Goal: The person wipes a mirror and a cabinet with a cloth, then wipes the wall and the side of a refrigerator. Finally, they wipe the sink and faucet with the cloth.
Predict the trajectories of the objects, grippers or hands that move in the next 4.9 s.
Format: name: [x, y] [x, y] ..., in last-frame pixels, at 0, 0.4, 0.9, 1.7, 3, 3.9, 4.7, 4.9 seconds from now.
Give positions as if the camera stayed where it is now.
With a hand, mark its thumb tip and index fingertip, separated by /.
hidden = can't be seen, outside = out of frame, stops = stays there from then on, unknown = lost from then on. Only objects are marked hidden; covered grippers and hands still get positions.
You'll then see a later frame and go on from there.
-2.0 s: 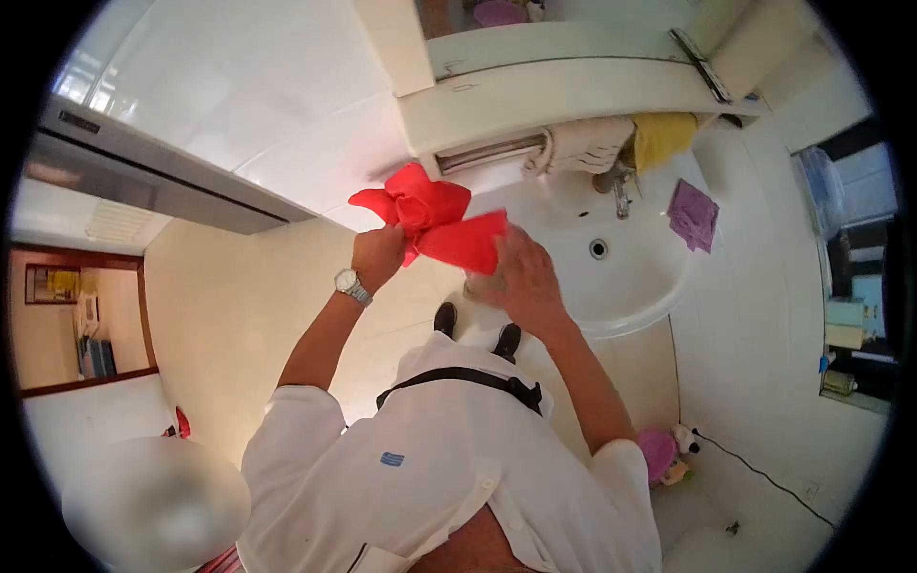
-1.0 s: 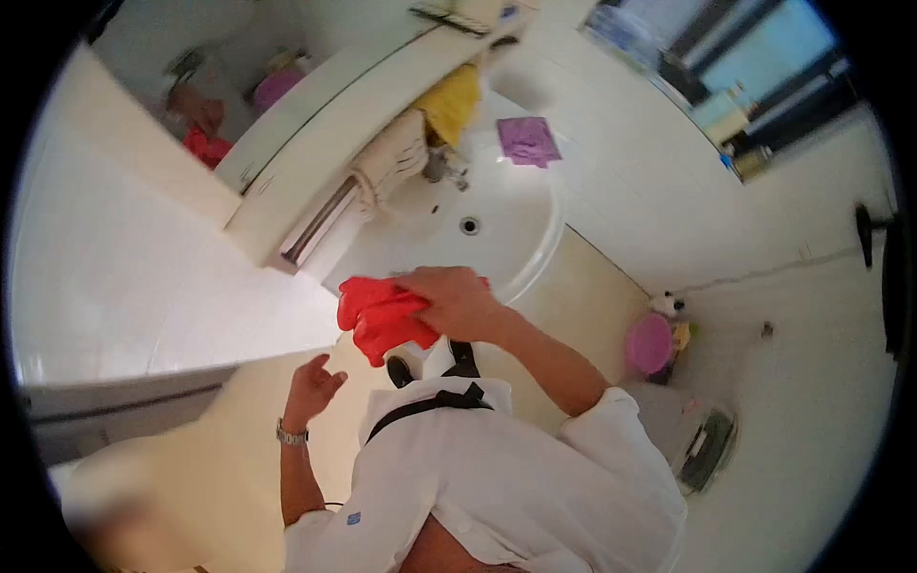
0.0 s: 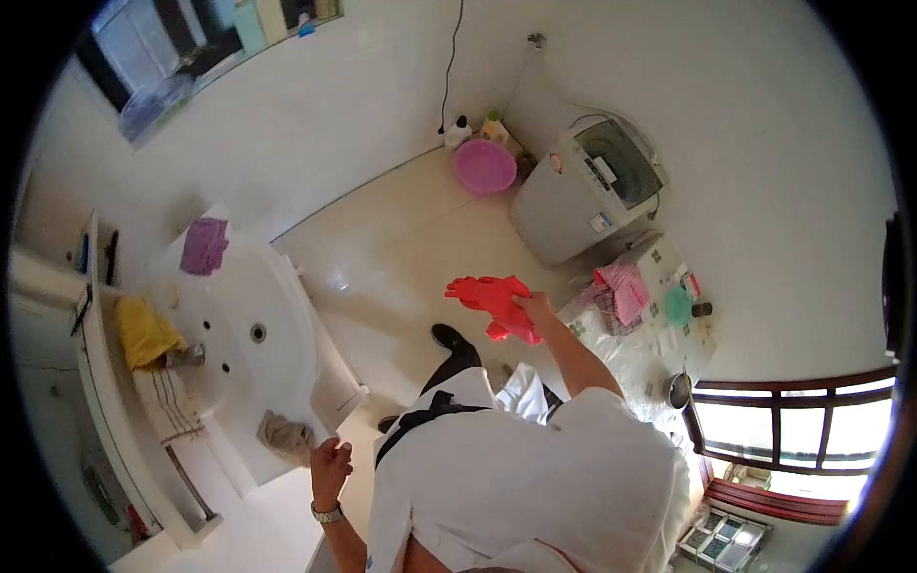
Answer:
red rubber gloves: [496, 304] [547, 264] [655, 257] [610, 268] hidden hidden hidden hidden
beige cloth: [287, 437] [287, 437] [287, 437] [287, 437] [277, 424] [241, 453] [259, 445] [262, 447]
left hand: [348, 442]/[342, 437] [400, 354]/[391, 352] [410, 315]/[401, 317] [389, 340]/[387, 352] [275, 436]/[276, 438] [230, 476]/[230, 470] [263, 440]/[270, 441] [262, 430]/[267, 430]
right hand: [512, 295]/[515, 296] [554, 252]/[559, 255] [662, 258]/[662, 266] [511, 251]/[510, 256] [326, 317]/[326, 316] [274, 262]/[279, 266] [254, 250]/[248, 244] [219, 236]/[206, 230]

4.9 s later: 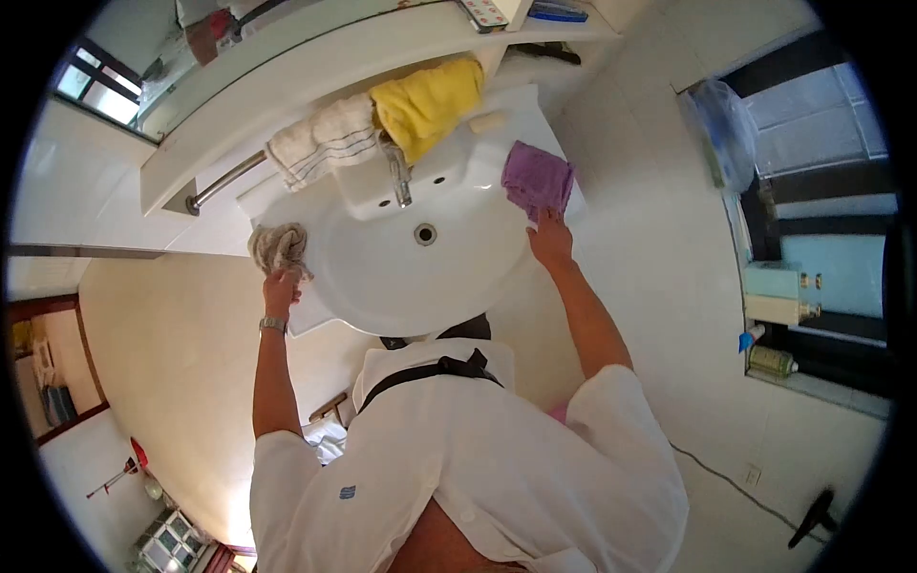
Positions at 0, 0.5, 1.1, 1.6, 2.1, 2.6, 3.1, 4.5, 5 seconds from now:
purple cloth: [537, 180] [535, 183] [587, 153] [510, 175] [467, 205] [433, 172] [419, 213] [444, 230] [437, 273]
left hand: [294, 268]/[295, 271] [349, 326]/[350, 334] [370, 304]/[367, 304] [518, 207]/[494, 182] [426, 202]/[442, 197] [310, 214]/[327, 194] [324, 229]/[326, 237] [338, 280]/[343, 267] [366, 327]/[373, 324]
right hand: [530, 225]/[541, 204] [573, 158]/[569, 158] [614, 114]/[603, 112] [531, 137]/[513, 142] [467, 131]/[458, 148] [510, 77]/[492, 91] [502, 197]/[486, 166] [507, 175]/[497, 171] [463, 229]/[454, 218]

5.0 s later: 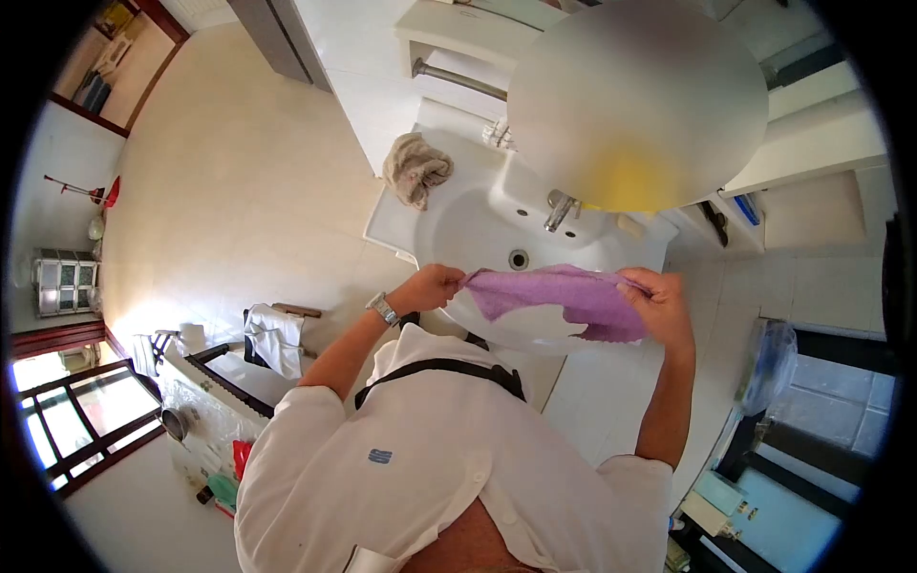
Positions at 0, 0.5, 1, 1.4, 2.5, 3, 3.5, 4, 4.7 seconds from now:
purple cloth: [556, 297] [537, 305] [628, 364] hidden hidden hidden hidden hidden hidden
beige cloth: [415, 169] [415, 169] [415, 169] [415, 169] [415, 169] [415, 169] [417, 167] [421, 165] [489, 301]
left hand: [455, 285]/[461, 288] [441, 295]/[443, 298] [440, 303]/[439, 294] [508, 323]/[503, 324] [507, 316]/[503, 322] [481, 312]/[475, 313] [422, 198]/[405, 196] [419, 170]/[417, 172] [504, 290]/[494, 288]
right hand: [623, 287]/[621, 275] [598, 311]/[595, 301] [662, 336]/[657, 325] unknown

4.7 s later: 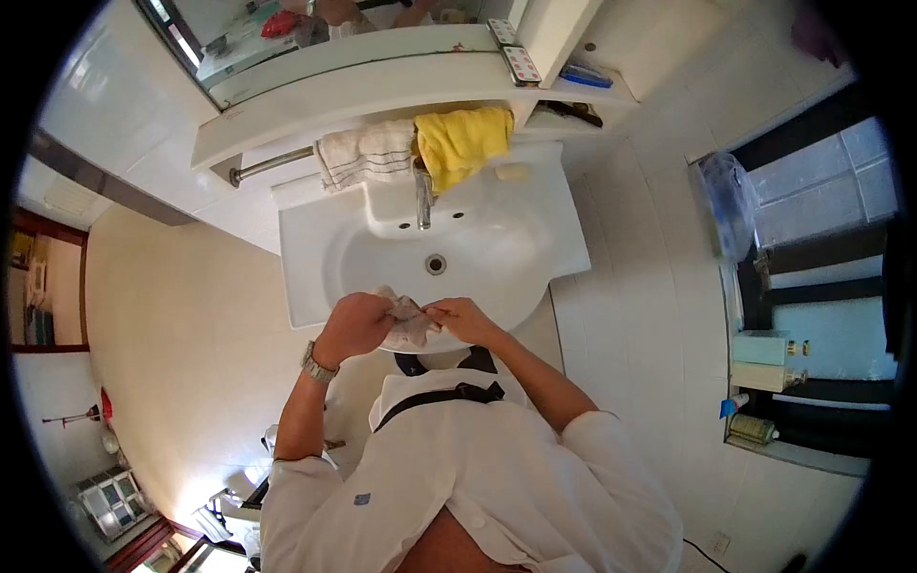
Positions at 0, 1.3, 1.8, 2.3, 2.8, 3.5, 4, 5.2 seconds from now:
beige cloth: [407, 322] [576, 226] [562, 193] [537, 185] [531, 177] [522, 181] [519, 179] [508, 190]
left hand: [386, 314]/[379, 316] [476, 313]/[464, 307] [446, 342]/[435, 340] [432, 344]/[420, 342] [434, 339]/[424, 337] [438, 340]/[426, 335] [450, 335]/[439, 332] [404, 361]/[399, 362]
right hand: [431, 316]/[424, 303] [603, 222]/[592, 213] [553, 185]/[563, 171] [513, 177]/[532, 156] [510, 176]/[525, 154] [503, 181]/[507, 159] [493, 183]/[494, 166] [502, 164]/[508, 159]

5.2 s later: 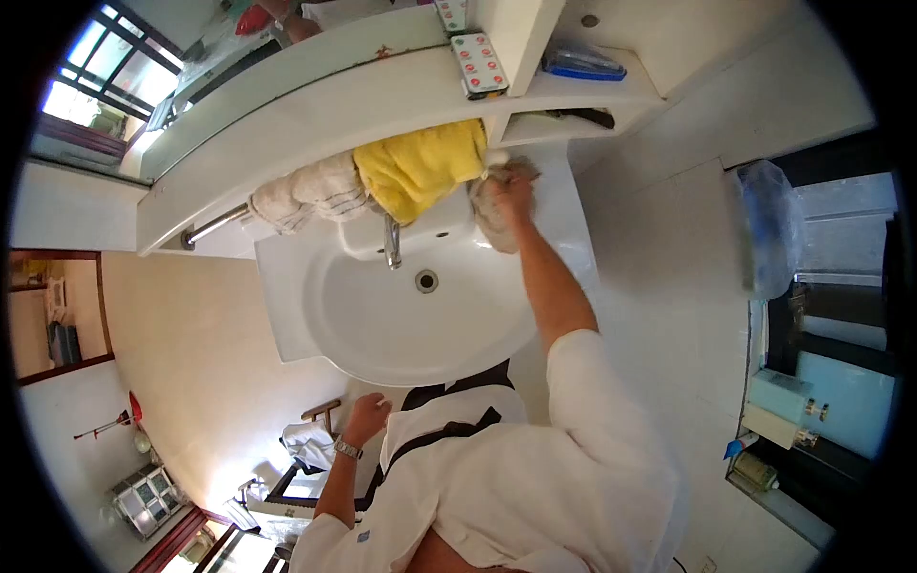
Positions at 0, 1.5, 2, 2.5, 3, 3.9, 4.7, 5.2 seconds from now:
beige cloth: [500, 201] [518, 182] [541, 173] [537, 176] [600, 171] [702, 194] [727, 66] hidden
left hand: [389, 400]/[385, 398] [426, 388]/[427, 394] [420, 394]/[415, 398] [419, 398]/[415, 404] [412, 390]/[412, 397] [402, 383]/[401, 384] [420, 399]/[421, 405] [425, 375]/[424, 377]
right hand: [487, 174]/[496, 165] [493, 176]/[494, 168] [508, 180]/[511, 158] [537, 182]/[540, 161] [629, 167]/[610, 157] [775, 216]/[757, 167] [739, 58]/[732, 42] unknown

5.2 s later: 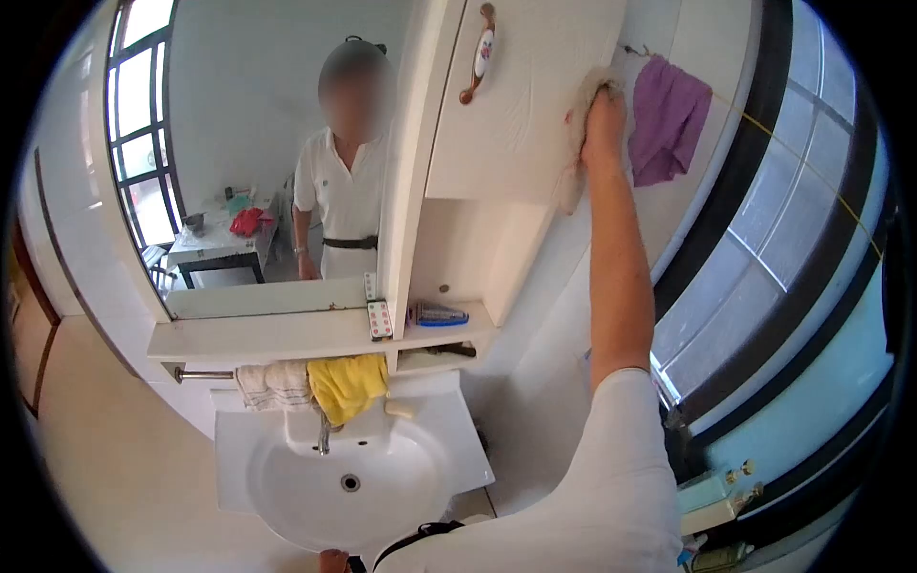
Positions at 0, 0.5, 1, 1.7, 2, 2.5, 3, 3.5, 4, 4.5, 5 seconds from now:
beige cloth: [587, 129] [603, 68] [600, 136] [594, 146] [593, 138] [583, 143] [591, 134] [596, 125] [615, 87] [621, 47] outside
left hand: [348, 556]/[347, 558] [363, 571]/[358, 570] [299, 506]/[291, 503] [290, 436]/[284, 437] [290, 441]/[284, 446] [296, 459]/[287, 464] [301, 468]/[301, 470] [302, 468]/[301, 469] [303, 466]/[298, 468] [317, 445]/[314, 444] [341, 463]/[331, 465]
right hand: [601, 84]/[590, 79] [614, 27]/[610, 29] [607, 94]/[599, 90] [596, 100]/[591, 98] [594, 95]/[589, 94] [587, 104]/[577, 98] [600, 88]/[592, 87] [605, 66]/[593, 67] [625, 11]/[607, 14] outside/[623, 1] outside

